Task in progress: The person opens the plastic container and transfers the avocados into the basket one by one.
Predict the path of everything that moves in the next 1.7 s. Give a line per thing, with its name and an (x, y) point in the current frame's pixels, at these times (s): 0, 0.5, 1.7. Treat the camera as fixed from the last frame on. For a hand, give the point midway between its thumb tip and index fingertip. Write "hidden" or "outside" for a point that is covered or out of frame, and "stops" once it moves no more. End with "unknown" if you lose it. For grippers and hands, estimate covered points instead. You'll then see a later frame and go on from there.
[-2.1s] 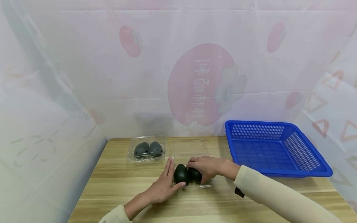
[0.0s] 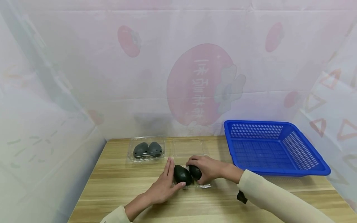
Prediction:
dark green avocado: (195, 172) (196, 168) (205, 149)
right hand: (187, 173) (186, 169) (192, 149)

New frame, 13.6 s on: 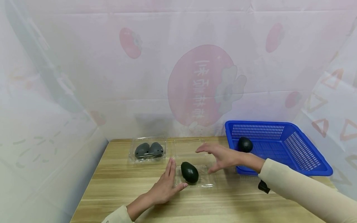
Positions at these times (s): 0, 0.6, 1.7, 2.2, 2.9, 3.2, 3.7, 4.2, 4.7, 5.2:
right hand: (196, 161) (190, 167) (183, 173) (182, 174) (186, 175) (187, 176) (187, 177) (188, 178) (187, 177) (185, 174)

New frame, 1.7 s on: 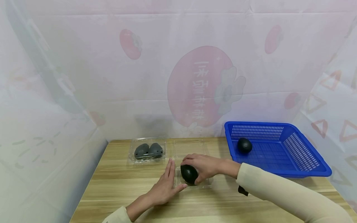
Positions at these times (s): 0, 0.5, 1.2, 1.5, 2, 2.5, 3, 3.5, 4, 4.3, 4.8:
dark green avocado: (189, 174) (189, 175) (192, 176) (193, 176) (193, 176) (194, 176) (194, 175) (194, 172) (194, 168) (194, 165) (197, 160)
right hand: (183, 173) (181, 175) (186, 176) (187, 177) (186, 177) (187, 179) (186, 178) (185, 174) (184, 171) (184, 168) (186, 163)

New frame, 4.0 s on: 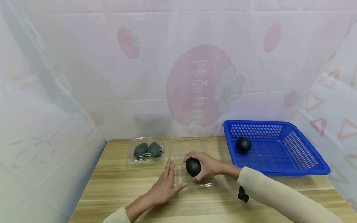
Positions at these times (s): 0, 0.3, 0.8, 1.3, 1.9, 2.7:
dark green avocado: (193, 167) (194, 164) (196, 159) (201, 154) (209, 148) (222, 140)
right hand: (183, 170) (183, 168) (186, 162) (190, 158) (197, 151) (210, 143)

